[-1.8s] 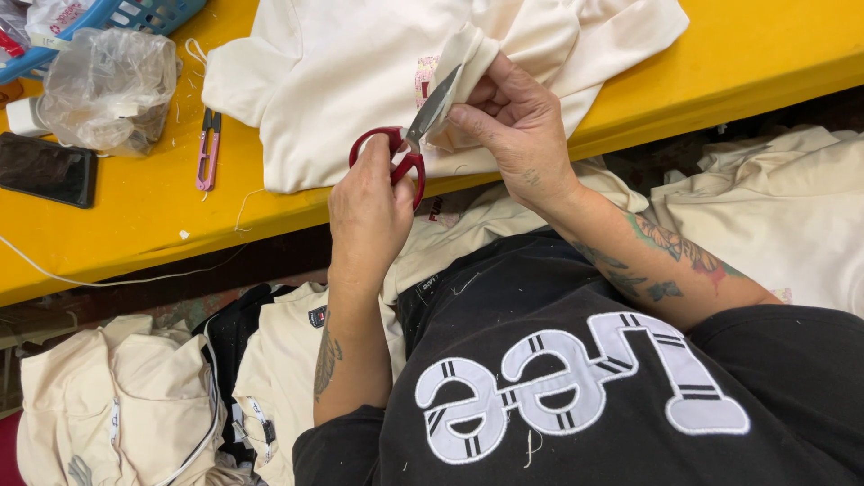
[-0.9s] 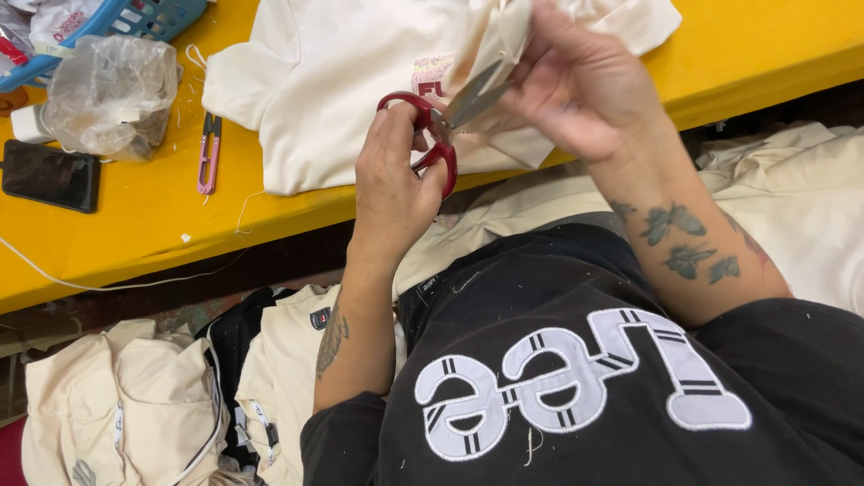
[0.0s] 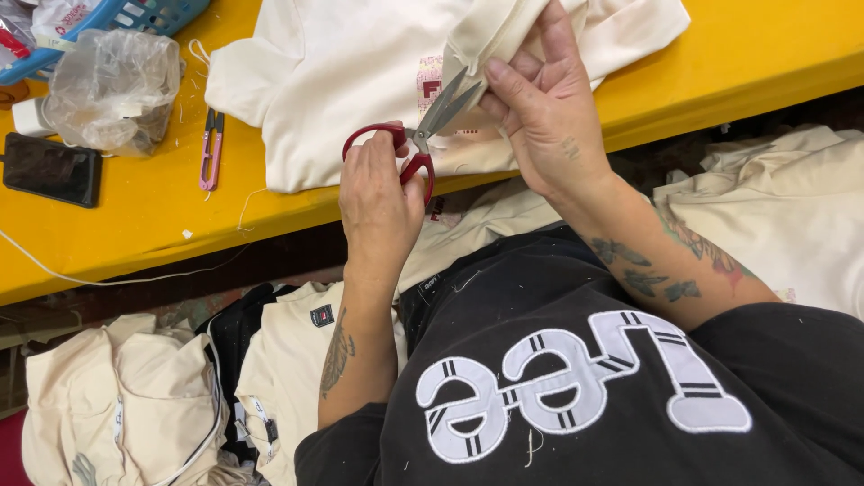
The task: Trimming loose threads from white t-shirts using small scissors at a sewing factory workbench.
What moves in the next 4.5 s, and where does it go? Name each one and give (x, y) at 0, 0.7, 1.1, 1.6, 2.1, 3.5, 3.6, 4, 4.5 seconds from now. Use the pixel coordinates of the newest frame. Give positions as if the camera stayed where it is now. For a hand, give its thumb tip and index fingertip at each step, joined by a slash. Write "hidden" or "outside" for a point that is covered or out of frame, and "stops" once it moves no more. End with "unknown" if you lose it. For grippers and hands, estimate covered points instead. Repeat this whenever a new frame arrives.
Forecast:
red-handled scissors: (417, 138) (416, 144) (418, 140) (416, 143) (420, 147) (418, 153) stops
left hand: (408, 176)/(397, 140) (412, 179)/(404, 147) (417, 178)/(407, 144) (417, 178)/(408, 147) (419, 178)/(405, 164) (425, 180)/(413, 168) (424, 181)/(413, 168) (424, 194)/(423, 168) (422, 192)/(420, 170)
right hand: (488, 63)/outside (473, 72)/(468, 31) (469, 80)/(467, 41) (461, 89)/(459, 49) (458, 89)/(453, 55) (440, 135)/(438, 75) (439, 138)/(439, 74) (443, 150)/(451, 70) (442, 159)/(456, 75)

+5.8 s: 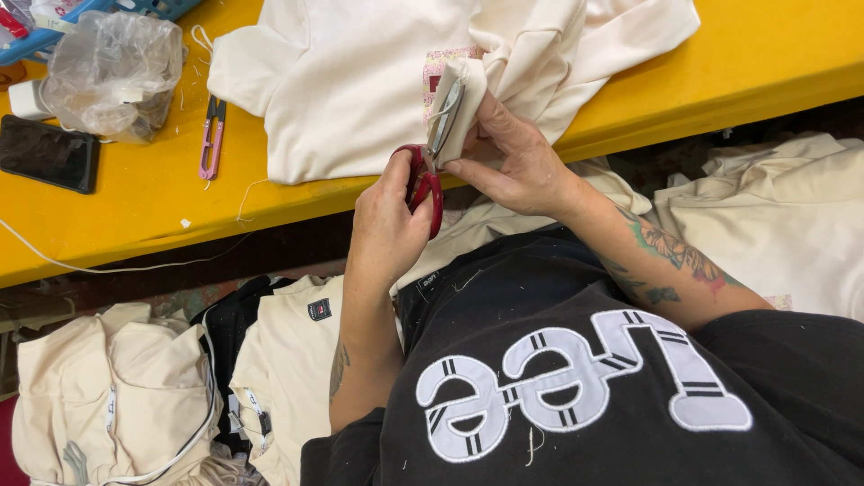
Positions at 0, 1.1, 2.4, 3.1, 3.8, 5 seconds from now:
red-handled scissors: (429, 154) (426, 157) (406, 129) (433, 110) (423, 133) (416, 126)
left hand: (429, 192)/(423, 175) (425, 192)/(420, 176) (452, 137)/(432, 124) (448, 133)/(435, 112) (413, 179)/(416, 149) (404, 170)/(391, 119)
right hand: (450, 169)/(465, 84) (448, 181)/(455, 91) (458, 173)/(487, 56) (553, 27)/(555, 10) (502, 55)/(508, 25) (477, 91)/(477, 50)

